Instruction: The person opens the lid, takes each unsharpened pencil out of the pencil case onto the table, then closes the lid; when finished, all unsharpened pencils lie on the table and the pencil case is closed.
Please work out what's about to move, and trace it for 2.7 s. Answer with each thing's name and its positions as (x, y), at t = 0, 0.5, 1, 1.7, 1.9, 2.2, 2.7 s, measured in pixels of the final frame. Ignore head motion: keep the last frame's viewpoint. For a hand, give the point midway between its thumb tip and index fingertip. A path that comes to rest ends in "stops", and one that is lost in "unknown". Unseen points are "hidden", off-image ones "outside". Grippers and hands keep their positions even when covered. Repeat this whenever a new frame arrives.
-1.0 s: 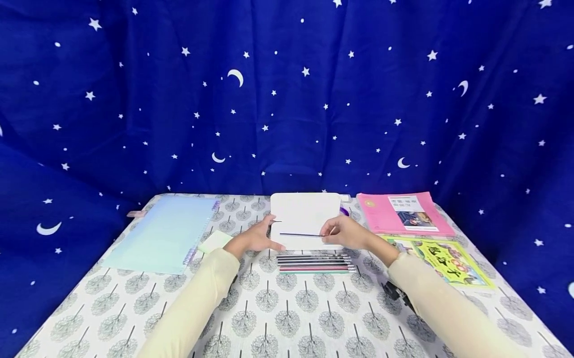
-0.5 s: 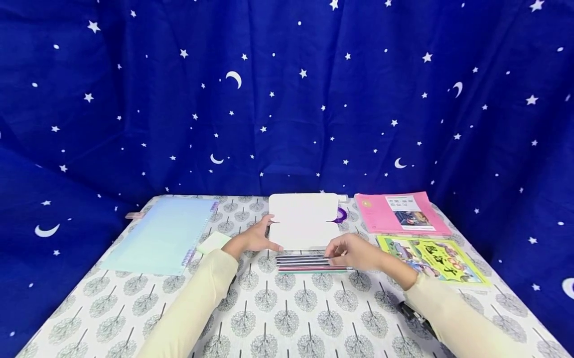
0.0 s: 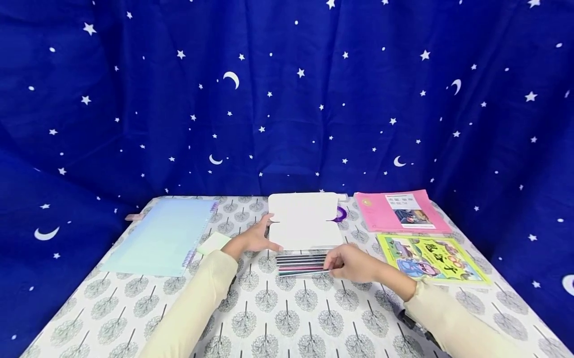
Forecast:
right hand: (339, 274) (342, 274) (343, 247) (346, 221) (344, 222) (345, 220) (346, 225)

